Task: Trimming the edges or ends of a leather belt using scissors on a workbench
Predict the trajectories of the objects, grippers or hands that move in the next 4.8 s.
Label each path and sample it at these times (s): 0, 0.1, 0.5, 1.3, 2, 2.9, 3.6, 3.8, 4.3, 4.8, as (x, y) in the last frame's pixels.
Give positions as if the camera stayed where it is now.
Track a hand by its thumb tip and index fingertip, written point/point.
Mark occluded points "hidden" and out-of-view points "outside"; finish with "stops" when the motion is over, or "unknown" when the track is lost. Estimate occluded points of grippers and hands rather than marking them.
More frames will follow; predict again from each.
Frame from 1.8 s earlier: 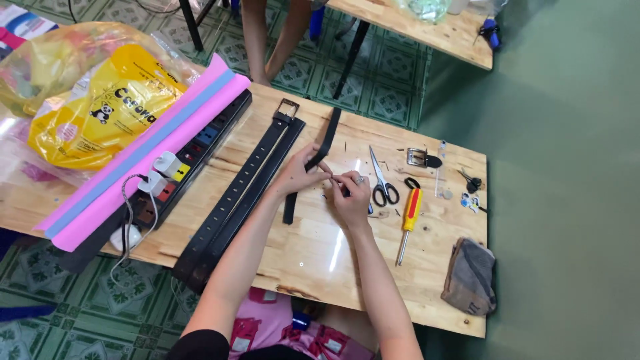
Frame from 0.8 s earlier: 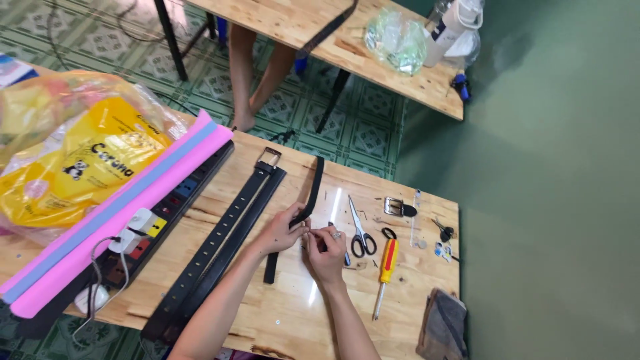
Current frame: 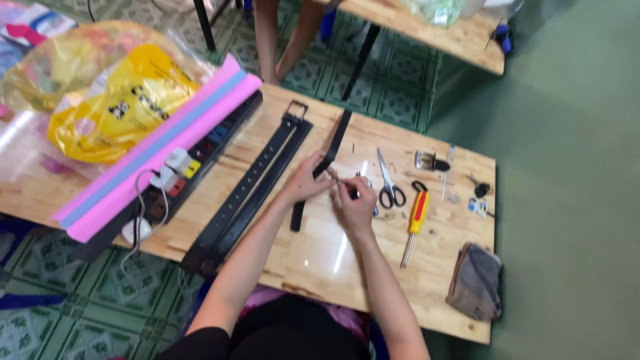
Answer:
black leather strap without buckle: (324, 164) (325, 166) (325, 168) (332, 171) (321, 166) (329, 166) (315, 205) (304, 209) (314, 203) (336, 205)
left hand: (333, 181)/(333, 159) (334, 184)/(332, 157) (333, 187)/(337, 164) (337, 192)/(337, 171) (333, 184)/(333, 161) (337, 171)/(336, 170) (258, 293)/(263, 280) (231, 307)/(230, 298) (236, 255)/(240, 221) (338, 192)/(348, 185)
right hand: (340, 182)/(340, 182) (338, 183)/(340, 183) (338, 185)/(339, 183) (338, 188)/(340, 188) (341, 186)/(342, 186) (346, 184)/(350, 178) (335, 165)/(334, 161) (330, 163)/(331, 159) (340, 150)/(339, 147) (366, 149)/(367, 144)

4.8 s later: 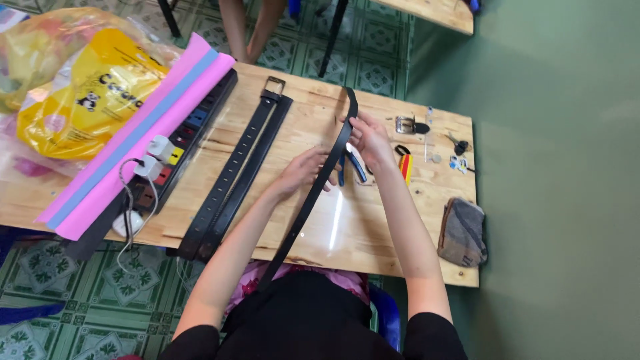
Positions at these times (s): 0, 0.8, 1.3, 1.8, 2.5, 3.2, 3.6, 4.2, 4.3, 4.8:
black leather strap without buckle: (324, 175) (309, 155) (300, 163) (308, 162) (309, 156) (309, 157) (306, 150) (306, 147) (307, 147) (312, 147)
large black-handled scissors: (370, 146) (372, 144) (383, 142) (395, 140) (373, 149) (355, 159) (347, 158) (341, 168) (341, 167) (335, 172)
left hand: (325, 161)/(334, 153) (319, 149)/(319, 139) (304, 146)/(307, 122) (317, 155)/(317, 132) (314, 157)/(320, 129) (308, 142)/(314, 133) (307, 155)/(317, 131) (304, 137)/(315, 138) (306, 139)/(315, 139) (311, 138)/(314, 142)
right hand: (347, 116)/(348, 111) (372, 169)/(367, 155) (379, 162)/(377, 150) (391, 156)/(386, 148) (364, 170)/(376, 145) (346, 180)/(360, 152) (354, 185)/(350, 151) (343, 177)/(344, 161) (346, 175)/(344, 159) (340, 180)/(334, 168)

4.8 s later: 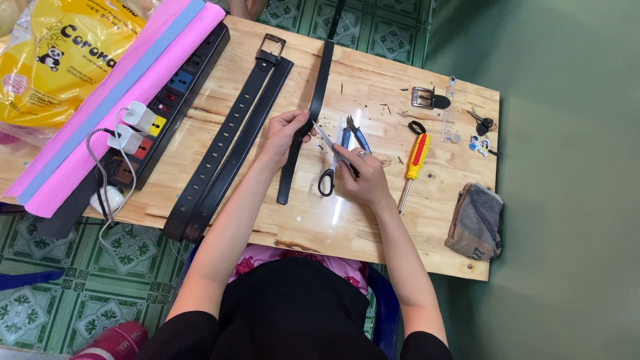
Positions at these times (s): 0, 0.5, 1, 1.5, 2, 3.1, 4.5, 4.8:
large black-handled scissors: (335, 153) (334, 150) (331, 149) (325, 152) (326, 150) (327, 152) (348, 140) (352, 137)
right hand: (341, 162)/(334, 148) (339, 162)/(332, 145) (337, 158)/(331, 144) (327, 165)/(324, 147) (330, 165)/(325, 148) (332, 168)/(326, 151) (353, 151)/(348, 135) (356, 152)/(354, 136)

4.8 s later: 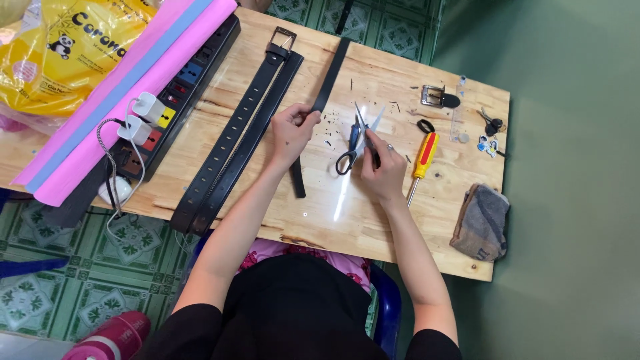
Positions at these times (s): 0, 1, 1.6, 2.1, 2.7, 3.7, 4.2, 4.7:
large black-handled scissors: (362, 134) (348, 145) (344, 149) (344, 150) (354, 137) (351, 141) stops
left hand: (316, 115)/(316, 113) (326, 120)/(326, 115) (334, 127)/(329, 114) (330, 120)/(323, 110) (325, 112)/(323, 107) (320, 108)/(319, 105) (322, 110)/(319, 108) (325, 112)/(323, 109)
right hand: (365, 149)/(364, 133) (355, 152)/(353, 143) (350, 156)/(343, 143) (347, 163)/(358, 157) (358, 157)/(373, 157) (355, 159)/(372, 161) stops

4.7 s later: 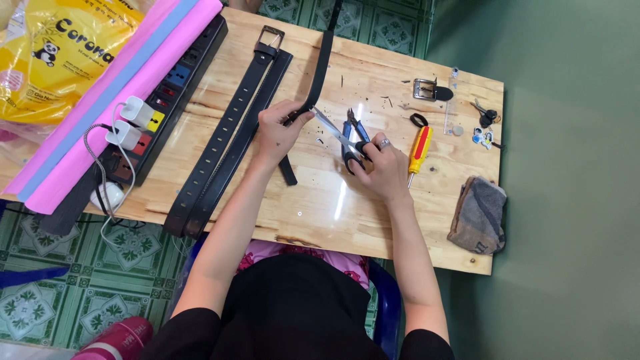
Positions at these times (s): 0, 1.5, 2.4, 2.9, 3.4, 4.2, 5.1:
black leather strap without buckle: (307, 106) (307, 108) (307, 109) (307, 115) (306, 122) (298, 116) (299, 115)
left hand: (314, 110)/(311, 106) (316, 114)/(314, 106) (311, 116)/(309, 107) (309, 124)/(309, 116) (303, 119)/(304, 134) (292, 110)/(298, 119) (299, 109)/(303, 121)

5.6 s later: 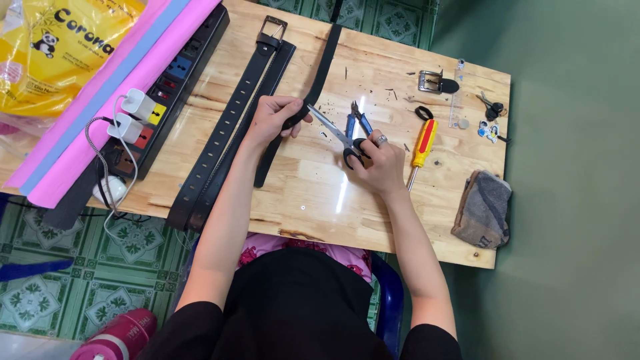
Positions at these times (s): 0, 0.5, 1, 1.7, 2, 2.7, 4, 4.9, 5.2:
black leather strap without buckle: (305, 107) (305, 105) (308, 102) (304, 107) (304, 107) (304, 107) (307, 105) (296, 95) (293, 96)
large black-handled scissors: (342, 138) (344, 137) (344, 138) (341, 141) (342, 137) (344, 139) (345, 137) (349, 122) (349, 122)
left hand: (302, 100)/(310, 112) (304, 100)/(311, 108) (304, 101)/(310, 100) (301, 104)/(305, 120) (302, 101)/(306, 117) (305, 99)/(309, 116) (304, 101)/(311, 109) (298, 97)/(300, 100) (296, 97)/(298, 100)

